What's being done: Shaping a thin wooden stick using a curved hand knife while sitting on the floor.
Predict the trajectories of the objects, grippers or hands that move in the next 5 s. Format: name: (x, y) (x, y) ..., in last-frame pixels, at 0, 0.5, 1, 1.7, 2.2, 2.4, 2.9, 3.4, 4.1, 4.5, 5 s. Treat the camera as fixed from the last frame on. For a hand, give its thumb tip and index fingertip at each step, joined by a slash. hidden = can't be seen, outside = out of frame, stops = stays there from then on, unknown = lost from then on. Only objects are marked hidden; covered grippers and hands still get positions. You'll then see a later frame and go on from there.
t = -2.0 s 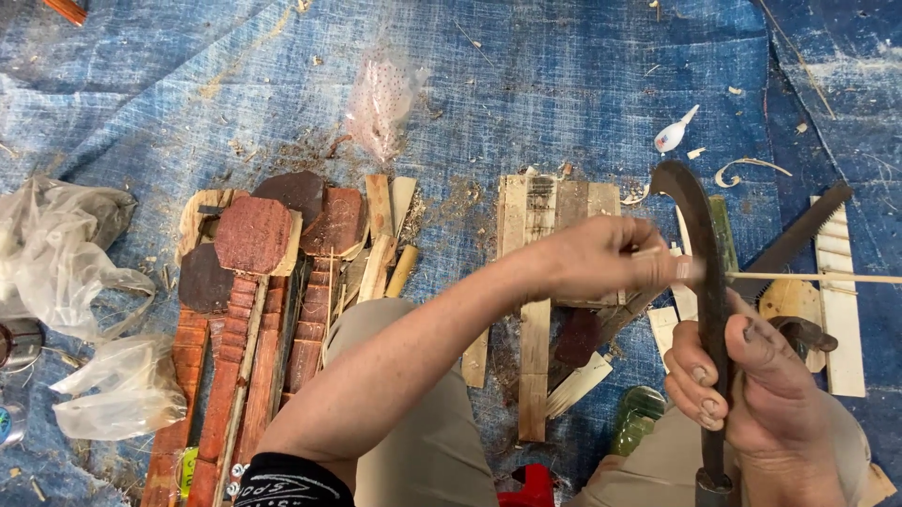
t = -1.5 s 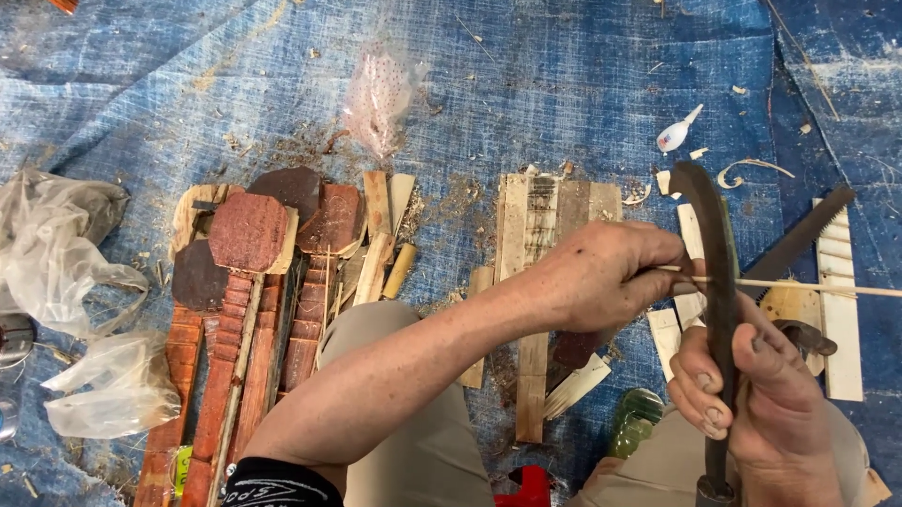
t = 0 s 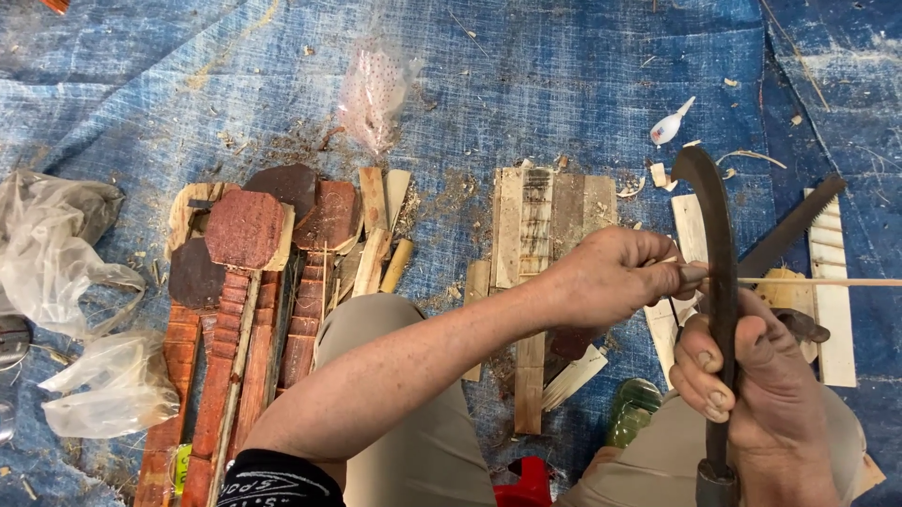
curved hand knife: (723, 304) (724, 310) (734, 303) (725, 307) (713, 316) (688, 317) (609, 351) (591, 351) stops
long thin wooden stick: (803, 282) (807, 305) (808, 306) (804, 294) (799, 284) (755, 231) (664, 120) (775, 231) (776, 270) (698, 281) (692, 277)
left hand: (695, 275)/(672, 302) (689, 297)/(658, 310) (676, 303)/(669, 303) (691, 292)/(666, 314) (668, 288)/(659, 298) (583, 205)/(578, 214) (548, 154)/(547, 169) (624, 207)/(616, 207) (626, 210)/(616, 227) (643, 178)/(662, 183) (665, 208)/(678, 187)
right hand: (757, 321)/(706, 288) (752, 327)/(708, 284) (763, 322)/(710, 282) (751, 327)/(717, 293) (738, 306)/(704, 292) (710, 321)/(636, 275) (595, 317)/(601, 306) (672, 219)/(664, 197) (673, 229)/(665, 218) (704, 206)/(694, 186) (682, 215)/(689, 200)

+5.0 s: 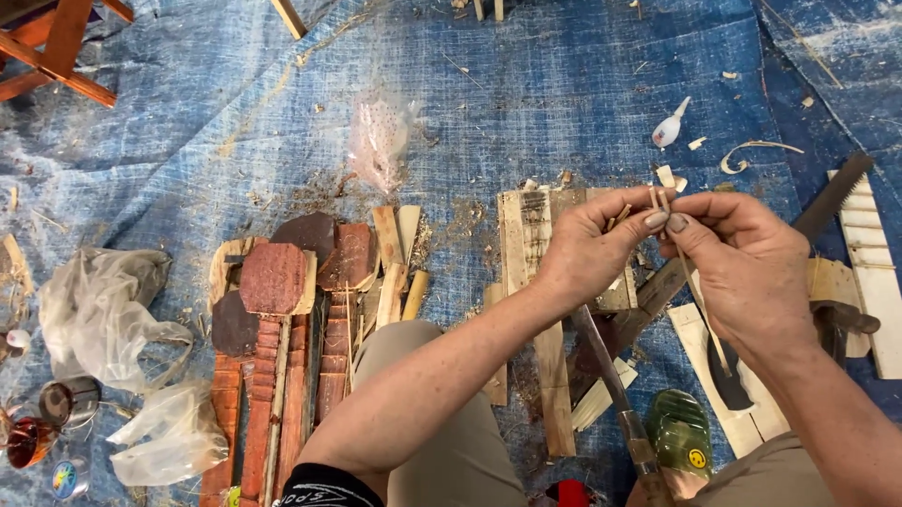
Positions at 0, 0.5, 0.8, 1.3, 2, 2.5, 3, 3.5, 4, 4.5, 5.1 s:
curved hand knife: (607, 369) (607, 369) (607, 369) (607, 369) (607, 369) (607, 369) (607, 369) (607, 369) (607, 369) (642, 329) (662, 322)
long thin wooden stick: (695, 284) (685, 289) (688, 293) (702, 296) (709, 303) (708, 300) (707, 280) (807, 314) (673, 110) (625, 81) (758, 238)
left hand: (656, 220)/(667, 197) (659, 228)/(669, 214) (657, 232)/(669, 220) (657, 238)/(668, 225) (659, 241)/(671, 235) (658, 226)/(672, 225) (647, 209)/(659, 202) (627, 288)/(626, 292) (591, 183)/(596, 197) (551, 174)/(558, 181) (626, 270)/(628, 279)
right hand: (673, 224)/(679, 208) (687, 225)/(693, 216) (687, 224)/(691, 219) (687, 226)/(690, 221) (683, 235)/(688, 238) (690, 227)/(690, 227) (674, 242)/(664, 236) (662, 298)/(653, 302) (629, 285)/(634, 261) (632, 310)/(624, 308) (686, 324)/(639, 257)

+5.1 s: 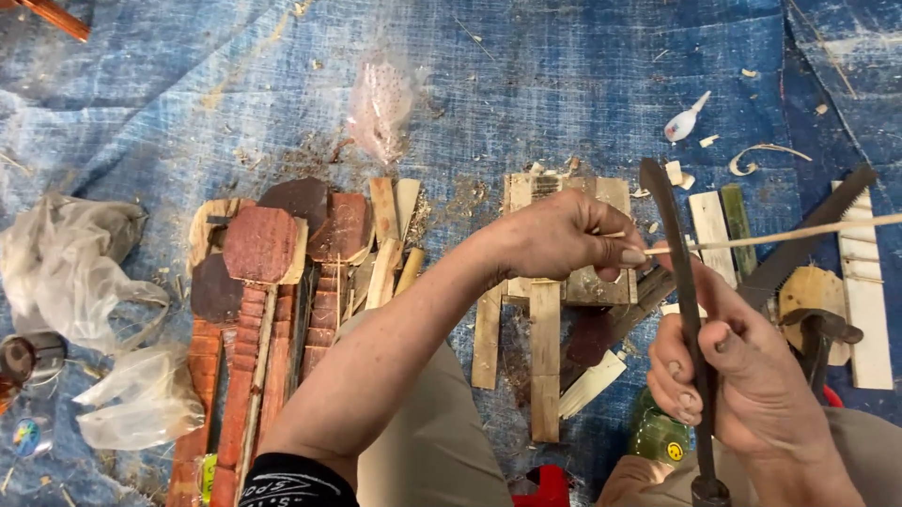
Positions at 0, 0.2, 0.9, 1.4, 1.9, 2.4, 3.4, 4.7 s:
curved hand knife: (689, 315) (680, 315) (675, 311) (676, 311) (680, 311) (687, 308) (700, 315) (717, 318)
long thin wooden stick: (782, 235) (768, 250) (762, 258) (763, 263) (768, 267) (774, 267) (780, 293) (792, 307)
left hand: (640, 257)/(638, 266) (643, 264)/(639, 274) (655, 271)/(620, 289) (655, 274)/(624, 290) (637, 276)/(647, 282) (649, 286)/(650, 293) (657, 305)/(651, 309) (666, 315)/(686, 322)
right hand: (711, 319)/(656, 245) (699, 320)/(655, 249) (704, 322)/(670, 258) (703, 323)/(679, 267) (701, 321)/(691, 275) (711, 311)/(693, 285) (726, 327)/(706, 298) (737, 327)/(704, 305)

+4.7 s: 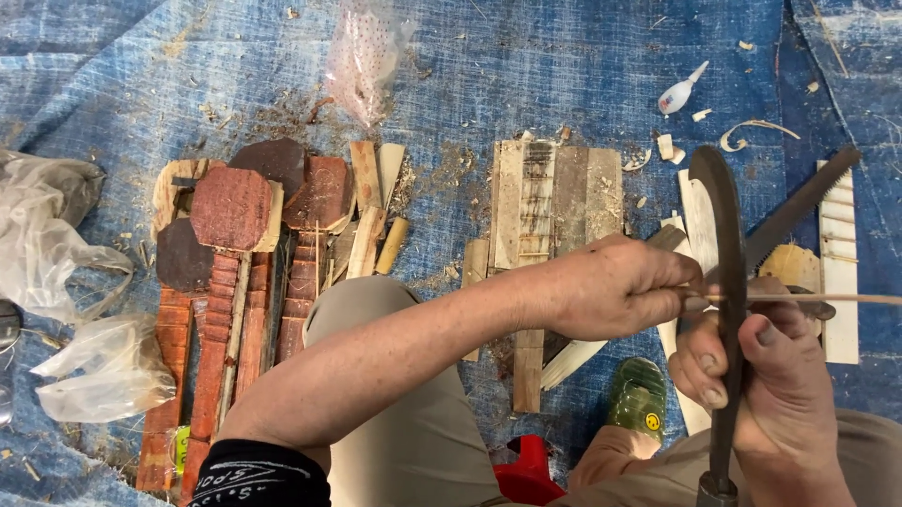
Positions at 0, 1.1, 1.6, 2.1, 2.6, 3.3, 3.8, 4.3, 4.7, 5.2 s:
curved hand knife: (731, 307) (723, 310) (695, 308) (618, 332) (590, 334) stops
long thin wooden stick: (806, 297) (813, 283) (798, 240) (686, 73) (766, 195) (773, 253) (724, 234) (657, 256) (669, 261) (683, 265)
left hand: (673, 301)/(691, 308) (671, 293)/(666, 302) (645, 260)/(633, 278) (545, 120)/(557, 135) (592, 170)/(605, 164) (614, 172)/(606, 193) (645, 146)/(662, 149) (645, 157)/(660, 158) (662, 169)/(675, 163) (661, 170)/(673, 161)
right hand: (752, 317)/(716, 292) (742, 317)/(716, 279) (714, 283)/(670, 255) (586, 285)/(603, 261) (659, 193)/(654, 160) (671, 199)/(674, 208) (726, 177)/(723, 151) (666, 194)/(665, 175) stops

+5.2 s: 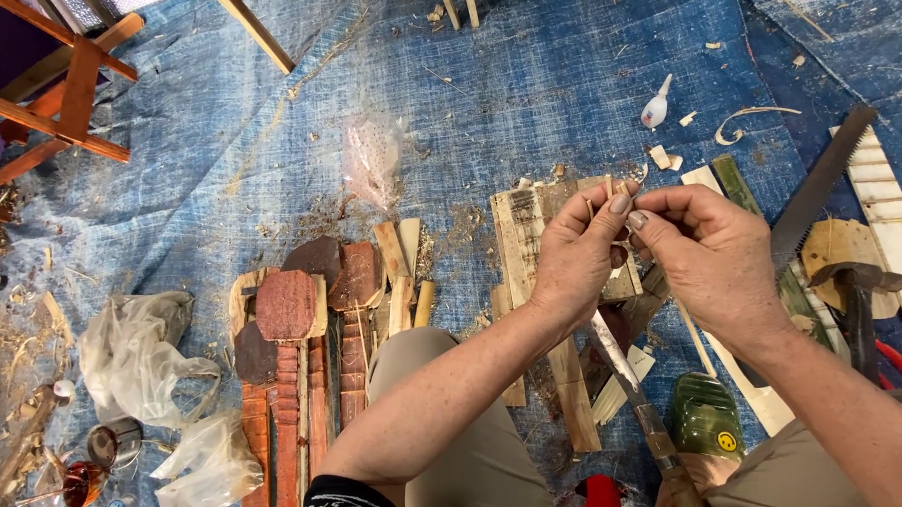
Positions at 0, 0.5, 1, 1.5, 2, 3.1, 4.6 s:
long thin wooden stick: (672, 286) (674, 280) (665, 288) (647, 301) (685, 299) (787, 297) (730, 135)
short wooden pegs: (600, 199) (598, 198) (577, 208) (593, 226) (565, 202) hidden hidden
left hand: (623, 204)/(635, 193) (621, 203)/(634, 195) (564, 186)/(572, 167) (580, 207)/(592, 185) (545, 169)/(583, 174) (628, 287)/(631, 292) (638, 254)/(641, 254)
right hand: (638, 228)/(633, 211) (641, 235)/(632, 220) (626, 256)/(613, 253) (613, 258)/(598, 252) (660, 235)/(650, 236) (670, 292)/(671, 303) (660, 240)/(656, 244)

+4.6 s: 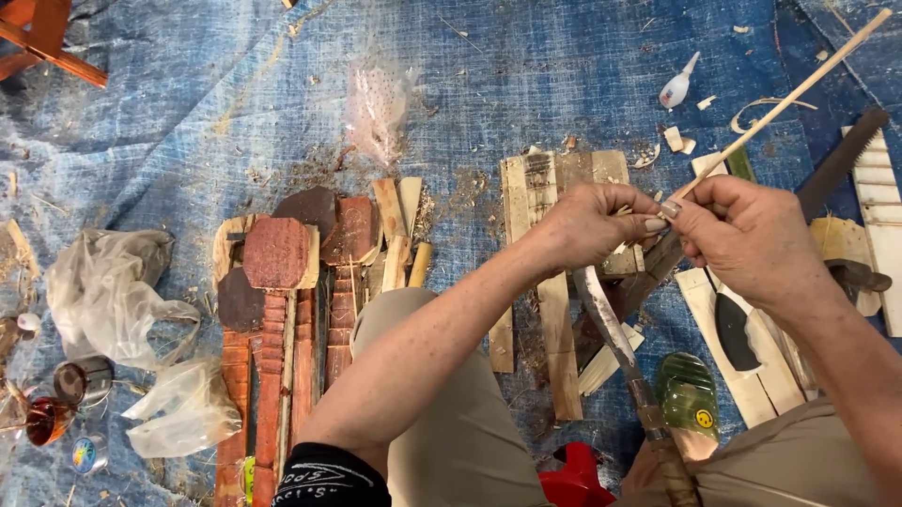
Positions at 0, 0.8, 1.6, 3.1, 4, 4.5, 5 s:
curved hand knife: (622, 345) (622, 345) (761, 360) (661, 297) (669, 295) (688, 292) (718, 289)
long thin wooden stick: (775, 110) (768, 109) (686, 99) (751, 248) (761, 254) (776, 256) (730, 266)
left hand: (658, 229)/(660, 229) (656, 222)/(658, 223) (600, 187)/(602, 189) (638, 272)/(661, 268) (642, 273)/(667, 279) (655, 279)/(669, 283) (627, 201)/(633, 217)
right hand: (680, 217)/(675, 221) (671, 215)/(667, 212) (732, 266)/(705, 269) (708, 315)/(681, 256) (715, 311)/(697, 263) (732, 300)/(716, 267) (761, 301)/(722, 258)

